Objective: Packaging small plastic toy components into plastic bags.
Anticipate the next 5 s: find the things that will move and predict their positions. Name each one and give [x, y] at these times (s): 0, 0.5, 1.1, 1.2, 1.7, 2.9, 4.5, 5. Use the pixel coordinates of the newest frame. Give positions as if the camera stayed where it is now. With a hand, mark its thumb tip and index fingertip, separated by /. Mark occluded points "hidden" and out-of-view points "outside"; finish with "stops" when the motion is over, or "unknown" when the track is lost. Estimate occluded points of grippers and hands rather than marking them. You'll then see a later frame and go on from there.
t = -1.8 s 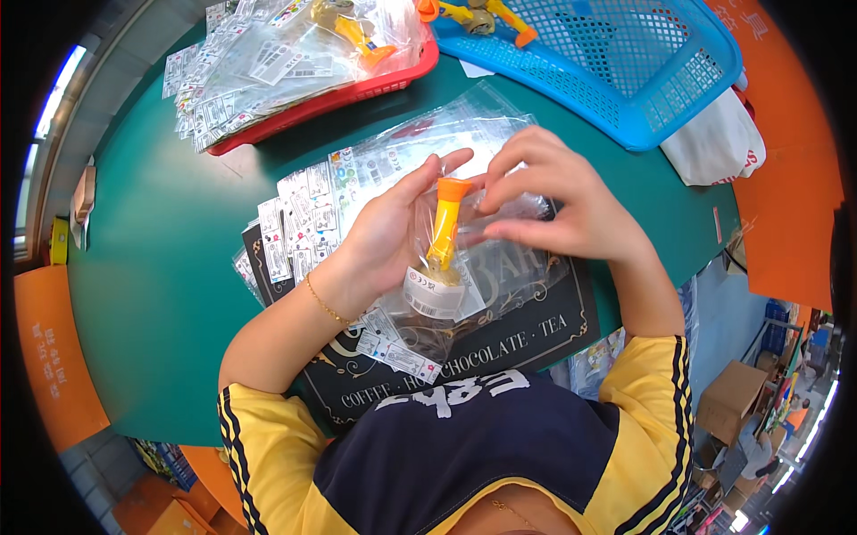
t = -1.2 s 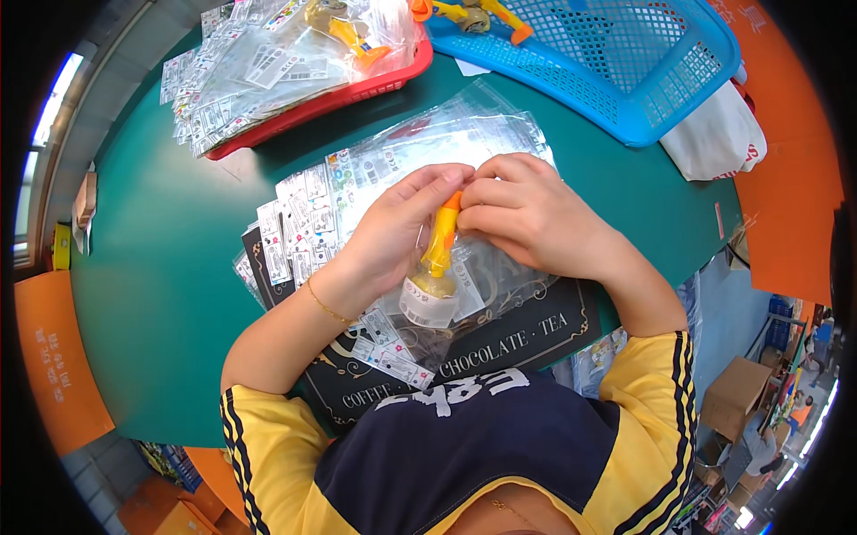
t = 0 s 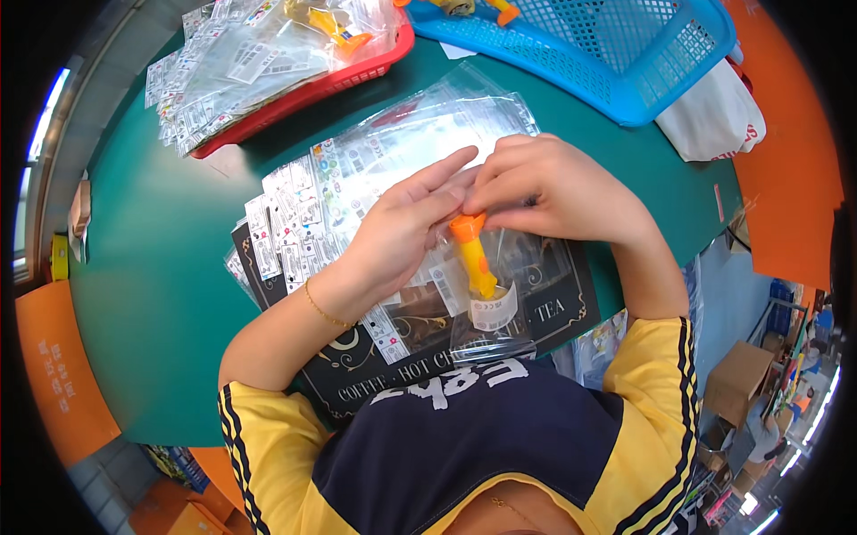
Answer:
yellow figure toy with orange base: [478, 267] [470, 267] [476, 287] [477, 289] [483, 291] [421, 271] [444, 282] [493, 241]
clear plastic bag with barcode label: [487, 292] [475, 284] [481, 297] [483, 300] [485, 299] [419, 280] [441, 288] [496, 247]
left hand: [460, 194]/[473, 158] [433, 159]/[445, 132] [443, 165]/[456, 137] [444, 165]/[458, 138] [453, 178]/[437, 139] [421, 162]/[422, 130] [440, 182]/[450, 178] [426, 167]/[440, 167]
right hand: [501, 227]/[480, 212] [493, 211]/[478, 204] [475, 236]/[468, 230] [477, 239]/[469, 235] [477, 240]/[467, 237] [466, 228]/[460, 217] [469, 171]/[470, 163] [620, 58]/[619, 47]

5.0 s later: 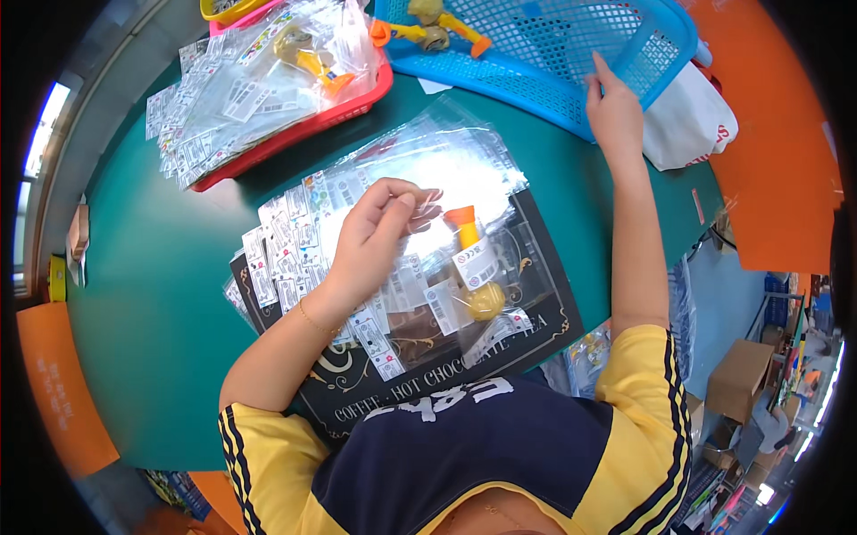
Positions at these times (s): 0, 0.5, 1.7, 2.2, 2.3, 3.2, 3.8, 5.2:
yellow figure toy with orange base: [474, 262] [464, 256] [440, 239] [452, 250] [454, 254] [454, 254] [437, 256] [452, 261]
clear plastic bag with barcode label: [477, 267] [466, 264] [441, 246] [451, 261] [453, 265] [457, 266] [440, 265] [458, 270]
left hand: [408, 197]/[422, 196] [389, 185]/[403, 187] [374, 163]/[394, 160] [385, 166]/[403, 168] [375, 175]/[391, 176] [410, 189]/[411, 184] [409, 205]/[406, 204] [417, 211]/[419, 207]
right hand: [589, 77]/[588, 66] [552, 112]/[559, 72] [518, 328]/[520, 325] [544, 346]/[540, 339] [563, 358]/[563, 354] [474, 195]/[471, 196] [475, 199]/[472, 194] [475, 206]/[463, 190]

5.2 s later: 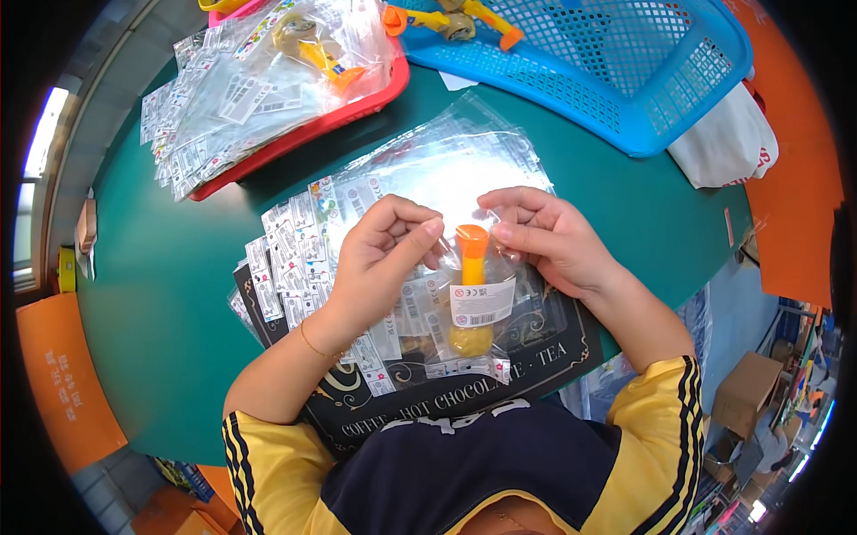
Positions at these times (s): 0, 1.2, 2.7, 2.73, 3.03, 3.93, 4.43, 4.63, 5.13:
left hand: [435, 230]/[438, 224] [436, 232]/[436, 222] [431, 228]/[433, 211] [434, 230]/[436, 213] [441, 239]/[441, 230] [423, 228]/[427, 233] [426, 233]/[431, 243] [421, 233]/[435, 243] [442, 249]/[448, 232]
right hand: [501, 228]/[487, 207] [502, 226]/[510, 223] [469, 237]/[473, 226] [476, 237]/[480, 226] [493, 233]/[496, 223] [511, 241]/[486, 231] [530, 242]/[511, 252] [535, 241]/[515, 253] [537, 239]/[521, 249]

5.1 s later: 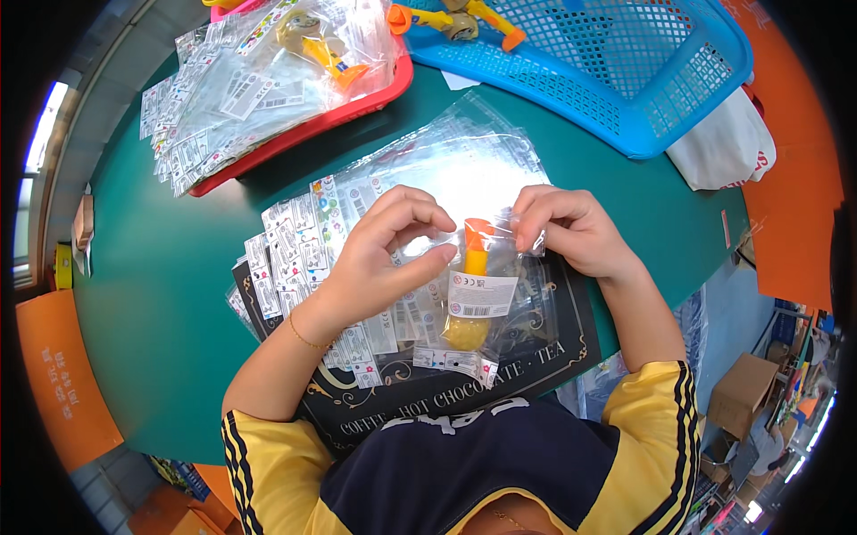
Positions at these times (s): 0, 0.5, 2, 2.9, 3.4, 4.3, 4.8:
yellow figure toy with orange base: [473, 282] [471, 284] [653, 315] hidden hidden hidden hidden
clear plastic bag with barcode label: [477, 297] [475, 296] [655, 322] hidden hidden hidden hidden
yellow figure toy with orange base: [485, 13] [485, 13] [485, 13] [484, 12] [523, 169] [535, 180] [515, 190]
clear plastic bag with barcode label: hidden hidden [448, 328] [445, 323] [453, 349] stops
left hand: [442, 247]/[448, 230] [437, 243]/[443, 220] [476, 306]/[487, 274] [454, 282]/[466, 271] [479, 287]/[500, 264] [485, 308]/[487, 286] [479, 315]/[503, 298]
right hand: [536, 238]/[520, 248] [532, 239]/[512, 247] [664, 278]/[656, 278] [493, 34]/[502, 15] [536, 179]/[505, 186] [528, 205]/[497, 208] [509, 219]/[481, 214]

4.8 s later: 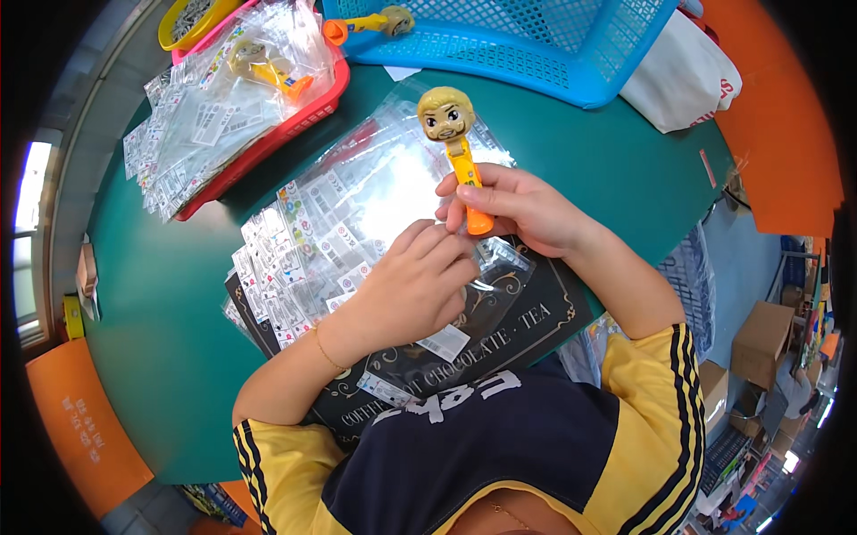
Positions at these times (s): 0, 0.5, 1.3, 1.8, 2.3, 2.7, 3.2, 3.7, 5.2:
yellow figure toy with orange base: [461, 158] [456, 160] [543, 241] [510, 238] [527, 250] [525, 249] [524, 246] [517, 256] [442, 273]
clear plastic bag with barcode label: [439, 321] [439, 325] [429, 323] [425, 326] [427, 331] [425, 334] [426, 334] [429, 328] [413, 328]
left hand: [456, 289]/[476, 268] [476, 287]/[484, 265] [462, 282]/[473, 270] [461, 274]/[463, 228] [459, 283]/[466, 255] [462, 289]/[467, 267] [458, 293]/[462, 282] [464, 287]/[469, 273] [429, 226]/[438, 189]
right hand: [465, 188]/[441, 190] [464, 192]/[442, 194] [569, 259]/[551, 226] [550, 246]/[527, 231] [559, 256]/[540, 231] [555, 256]/[535, 231] [554, 254]/[534, 230] [554, 257]/[531, 255] [493, 238]/[441, 220]

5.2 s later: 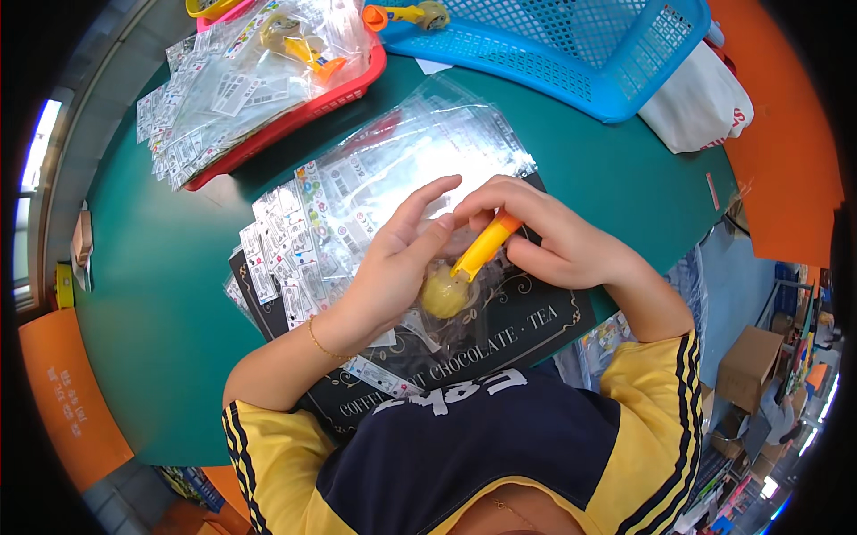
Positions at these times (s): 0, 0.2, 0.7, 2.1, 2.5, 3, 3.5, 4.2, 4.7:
yellow figure toy with orange base: [471, 262] [480, 229] [450, 234] [447, 247] [450, 255] [457, 259] [465, 269] [468, 283] [489, 241]
clear plastic bag with barcode label: [426, 318] [433, 300] [421, 298] [440, 266] [440, 273] [449, 275] [458, 283] [463, 297] [490, 259]
left hand: [452, 218]/[460, 183] [435, 199]/[443, 166] [403, 183]/[408, 153] [440, 208]/[438, 198] [433, 205]/[423, 202] [438, 219]/[401, 163] [415, 189]/[417, 192] [430, 212]/[437, 199] [417, 189]/[427, 185]
right hand: [512, 236]/[466, 213] [493, 203]/[478, 163] [462, 195]/[437, 150] [476, 186]/[477, 176] [468, 208]/[465, 181] [475, 202]/[464, 198] [464, 204]/[460, 199] [455, 205]/[443, 186] [631, 100]/[627, 93]

